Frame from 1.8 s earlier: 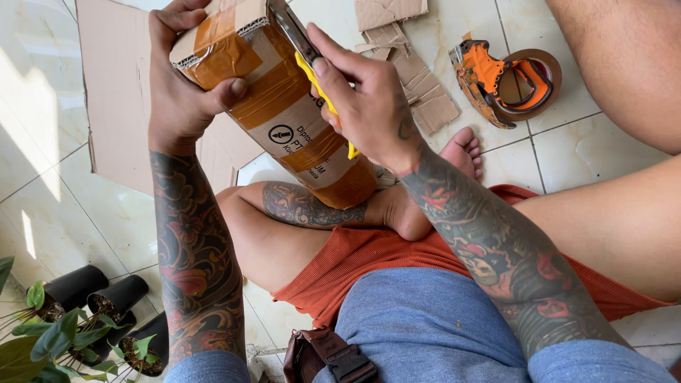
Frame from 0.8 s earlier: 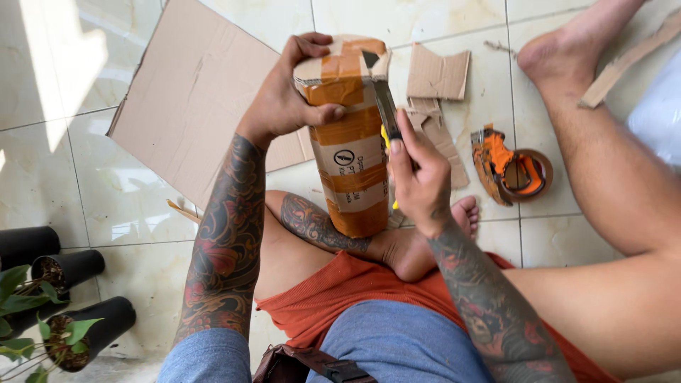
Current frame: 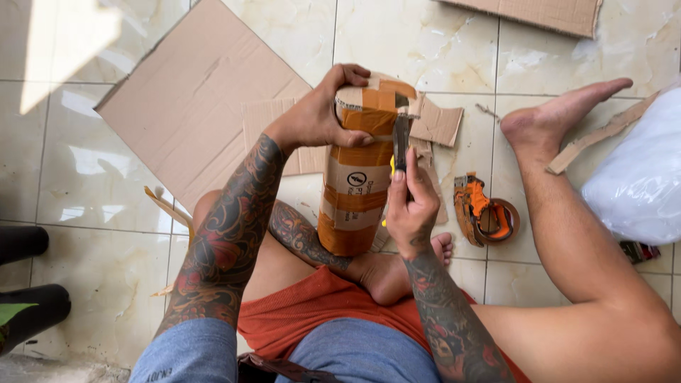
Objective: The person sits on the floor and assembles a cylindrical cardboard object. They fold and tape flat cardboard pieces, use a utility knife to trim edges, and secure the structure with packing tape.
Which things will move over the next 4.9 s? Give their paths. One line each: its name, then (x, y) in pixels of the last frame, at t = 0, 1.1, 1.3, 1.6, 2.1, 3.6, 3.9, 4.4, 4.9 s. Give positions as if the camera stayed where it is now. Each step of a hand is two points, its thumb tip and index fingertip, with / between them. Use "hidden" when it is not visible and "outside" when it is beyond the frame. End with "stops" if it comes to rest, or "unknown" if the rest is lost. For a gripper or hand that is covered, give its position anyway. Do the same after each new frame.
taped cardboard cylinder: (362, 165) (368, 178) (362, 173) (371, 178) (360, 170) (325, 171) (339, 158) (349, 151) (360, 150)
yellow utility knife: (398, 154) (398, 169) (477, 162) (465, 127) (547, 146) hidden hidden (451, 135) (457, 131)
small cardboard trimming: hidden hidden (371, 142) (395, 157) (492, 169) (502, 152) stops
left hand: (371, 143)/(366, 81) (390, 159)/(392, 80) (378, 152)/(373, 76) (384, 163)/(383, 94) (359, 185)/(343, 120) (377, 204)/(270, 155) (403, 190)/(293, 161) (359, 227)/(274, 144) (355, 202)/(347, 110)
right hand: (399, 174)/(411, 147) (406, 179)/(415, 147) (473, 174)/(500, 145) (401, 158)/(424, 148) (476, 160)/(513, 143) (454, 78)/(602, 51) (524, 66)/(563, 84) (482, 71)/(623, 46) (534, 67)/outside

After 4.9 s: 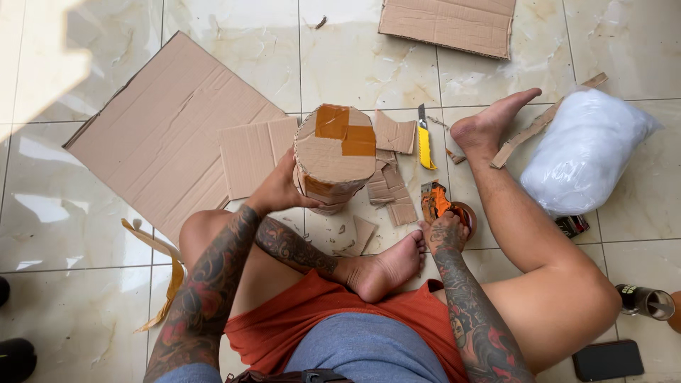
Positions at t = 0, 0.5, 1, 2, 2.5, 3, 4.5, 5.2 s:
taped cardboard cylinder: (333, 157) (342, 172) (343, 178) (343, 178) (343, 178) (343, 178) (343, 178) (364, 180)
orange tape dispenser with brown tape: (445, 211) (466, 222) (422, 288) (484, 213) (551, 256) (519, 267) (508, 268) (493, 276)
left hand: (334, 204)/(318, 126) (361, 212)/(289, 172) (342, 295)/(347, 272) (312, 93)/(292, 92) (313, 134)/(305, 135) (320, 156)/(309, 144) (317, 161)/(291, 101) (355, 168)/(359, 125)
right hand: (461, 79)/(568, 51) (468, 248)/(458, 226) (430, 326)/(420, 288) (462, 244)/(451, 225) (538, 276)/(528, 252) (523, 287)/(511, 266) (506, 283)/(499, 270) (493, 288)/(485, 280)

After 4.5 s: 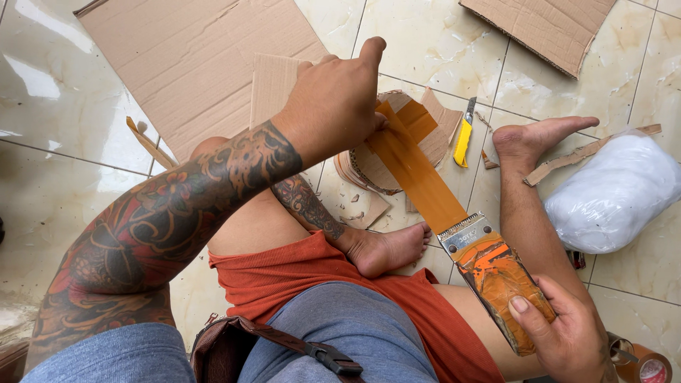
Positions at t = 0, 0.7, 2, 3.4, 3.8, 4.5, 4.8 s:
taped cardboard cylinder: (388, 149) (407, 157) (387, 156) (399, 155) (371, 157) (369, 156) (396, 172)
orange tape dispenser with brown tape: (498, 282) (488, 285) (471, 275) (438, 255) (499, 179) (495, 163) (509, 228)
left hand: (377, 122)/(374, 43) (423, 143)/(443, 97) (411, 161)/(416, 98) (411, 154)/(414, 92) (382, 148)/(381, 88) (339, 155)/(322, 132) (397, 161)/(366, 107)
right hand: (518, 301)/(511, 287) (506, 303)/(496, 292) (483, 289)/(500, 304) (437, 204)/(466, 219) (487, 194)/(488, 197) (507, 200)/(501, 166) (548, 263)/(534, 200)

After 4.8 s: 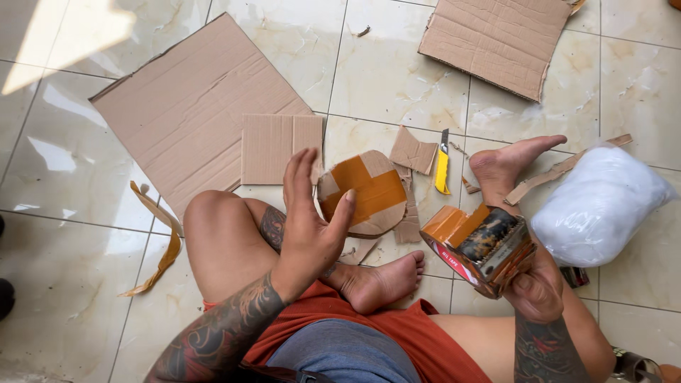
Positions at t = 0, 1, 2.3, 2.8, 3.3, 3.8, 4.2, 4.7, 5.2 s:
taped cardboard cylinder: (364, 195) (364, 195) (364, 195) (364, 195) (364, 195) (364, 195) (364, 195) (393, 208) (402, 208)
orange tape dispenser with brown tape: (481, 248) (485, 272) (450, 294) (445, 321) (443, 300) (439, 297) (434, 296) (448, 318) (435, 315)
left hand: (355, 196)/(323, 153) (446, 191)/(422, 173) (381, 161)/(383, 126) (368, 168)/(370, 133) (368, 168)/(367, 125) (364, 167)/(368, 137) (379, 175)/(376, 111) (409, 197)/(420, 148) (415, 204)/(424, 149)
right hand: (520, 279)/(501, 219) (515, 308)/(500, 267) (467, 311)/(456, 298) (463, 338)/(461, 325) (463, 318)/(454, 308) (456, 314)/(449, 309) (450, 316)/(447, 314) (471, 339)/(461, 330) (445, 329)/(452, 338)

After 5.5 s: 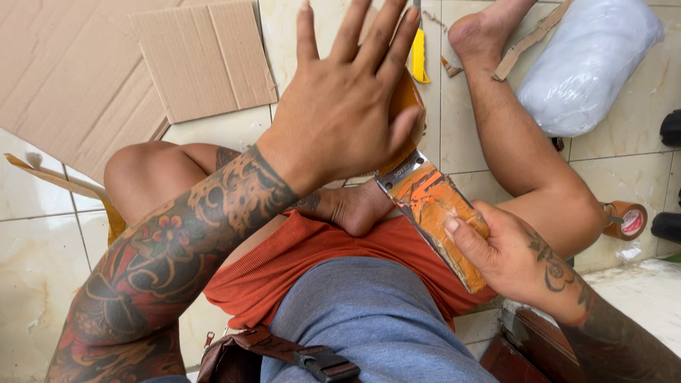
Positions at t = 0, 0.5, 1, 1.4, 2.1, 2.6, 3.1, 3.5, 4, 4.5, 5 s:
taped cardboard cylinder: (399, 112) (372, 97) (331, 106) (338, 108) (340, 97) (336, 103) (330, 109) (321, 145) (332, 132) (332, 106) (342, 97)
orange tape dispenser with brown tape: (434, 216) (434, 205) (391, 228) (385, 222) (404, 178) (432, 185) (458, 71) (435, 85) (462, 34) outside (539, 113)
left hand: (413, 116)/(411, 18) (411, 156)/(409, 63) (382, 175)/(390, 81) (368, 171)/(376, 78) (375, 140)/(388, 74) (368, 135)/(371, 56) (306, 17)/outside (312, 99)/(315, 66) (305, 93)/(311, 71) (236, 103)/(248, 67) (329, 180)/(347, 79)
right hand: (447, 223)/(456, 233) (444, 208)/(457, 221) (411, 255)/(408, 231) (396, 236)/(397, 225) (398, 176)/(423, 171) (379, 149)/(402, 133) (429, 90)/(445, 87) (397, 100)/(404, 93) (425, 67)/(431, 57) outside (590, 143)/(541, 123)

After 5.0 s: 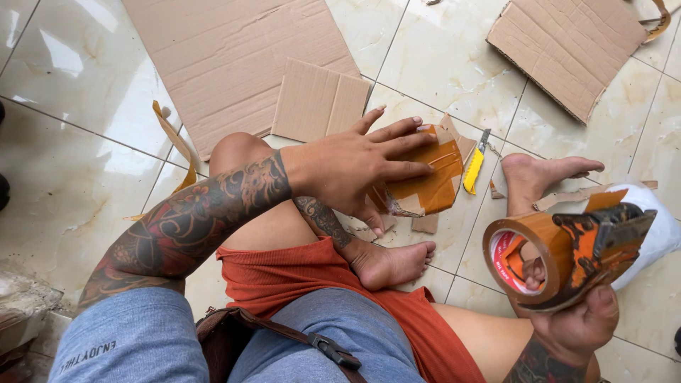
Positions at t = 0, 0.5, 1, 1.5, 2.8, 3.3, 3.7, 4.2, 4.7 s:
taped cardboard cylinder: (420, 172) (411, 164) (401, 171) (401, 171) (401, 171) (403, 182) (398, 179) (410, 182) (400, 149)
orange tape dispenser with brown tape: (564, 253) (484, 261) (433, 318) (437, 336) (595, 203) (482, 57) (472, 60) (476, 63) (549, 177)
left hand: (385, 225)/(433, 162) (420, 241)/(411, 158) (423, 298)/(417, 292) (416, 298)/(404, 292) (321, 61)/(321, 41) (387, 120)/(353, 89) (372, 134)/(336, 103) (403, 143)/(386, 106) (409, 210)/(418, 137)
right hand: (601, 294)/(563, 262) (527, 290)/(495, 264) (455, 348)/(448, 315) (459, 365)/(451, 331) (553, 219)/(587, 184) (455, 111)/(502, 88) (458, 110)/(497, 89) (468, 101)/(498, 91) (551, 196)/(547, 178)

